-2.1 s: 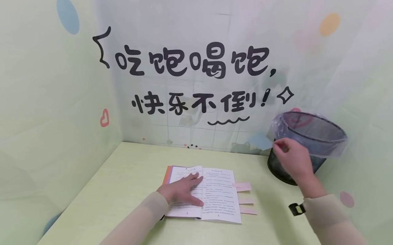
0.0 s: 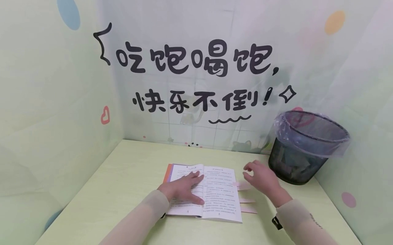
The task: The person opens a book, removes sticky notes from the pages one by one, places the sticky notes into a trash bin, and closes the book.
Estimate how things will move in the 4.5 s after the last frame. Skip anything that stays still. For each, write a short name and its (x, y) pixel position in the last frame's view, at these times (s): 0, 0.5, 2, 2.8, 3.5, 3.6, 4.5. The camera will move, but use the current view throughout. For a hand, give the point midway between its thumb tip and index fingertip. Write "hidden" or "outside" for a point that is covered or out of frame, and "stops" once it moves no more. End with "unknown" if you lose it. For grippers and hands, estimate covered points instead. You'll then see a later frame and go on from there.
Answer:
pink sticky strip: (243, 183) (236, 183) (240, 185) (260, 160) (301, 129) (306, 127) hidden
right hand: (239, 173) (229, 183) (241, 189) (259, 164) (302, 132) (307, 130) (302, 132)

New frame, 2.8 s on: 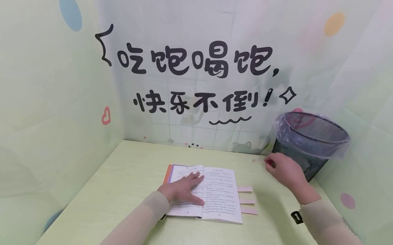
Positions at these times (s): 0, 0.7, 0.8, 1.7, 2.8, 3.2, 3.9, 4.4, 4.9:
pink sticky strip: (260, 161) (301, 130) (306, 128) hidden hidden hidden hidden hidden hidden
right hand: (259, 165) (302, 133) (307, 131) (302, 134) (235, 191) (231, 196) (231, 196) (229, 185) (223, 177)

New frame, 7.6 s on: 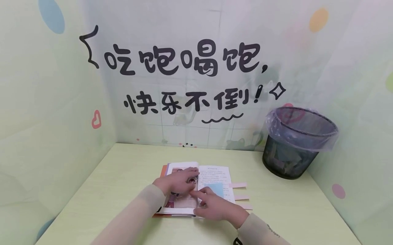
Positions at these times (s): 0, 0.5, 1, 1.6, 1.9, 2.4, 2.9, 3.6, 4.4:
blue square sticky note: (214, 191) (214, 191) (214, 191) (213, 193) (213, 194) (214, 193) (226, 175) (262, 135) (306, 119)
left hand: (192, 179) (194, 184) (194, 188) unknown
right hand: (186, 202) (193, 204) (216, 183) (215, 187) (214, 190) (219, 190) (231, 175) (268, 137) (312, 122)

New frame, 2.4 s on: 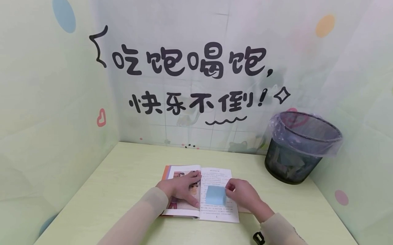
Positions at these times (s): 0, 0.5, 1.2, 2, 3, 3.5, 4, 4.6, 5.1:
blue square sticky note: (216, 195) (229, 176) (266, 138) (310, 123) (299, 131) stops
right hand: (221, 191) (234, 177) (272, 140) (317, 127) (255, 153) (236, 179) (233, 188) (238, 187) (239, 185)

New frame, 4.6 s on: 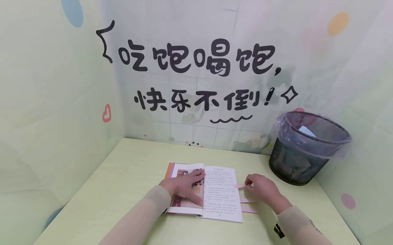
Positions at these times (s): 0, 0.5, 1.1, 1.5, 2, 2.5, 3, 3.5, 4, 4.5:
pink sticky strip: (243, 186) (243, 185) (252, 169) (268, 143) (300, 123) (310, 141) stops
right hand: (241, 187) (243, 185) (252, 173) (269, 149) (300, 128) (315, 129) (277, 146) (239, 183) (231, 190) (232, 181)

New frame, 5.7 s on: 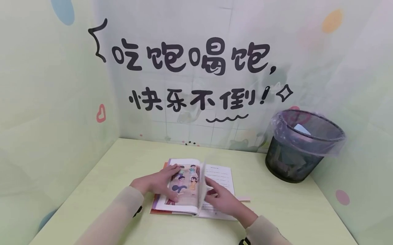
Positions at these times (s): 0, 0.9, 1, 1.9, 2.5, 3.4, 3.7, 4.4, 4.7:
left hand: (176, 182) (166, 174) (172, 176) unknown
right hand: (197, 185) (184, 199) (185, 199) (186, 198) (224, 178) (223, 185) (225, 179) (216, 171) (209, 179)

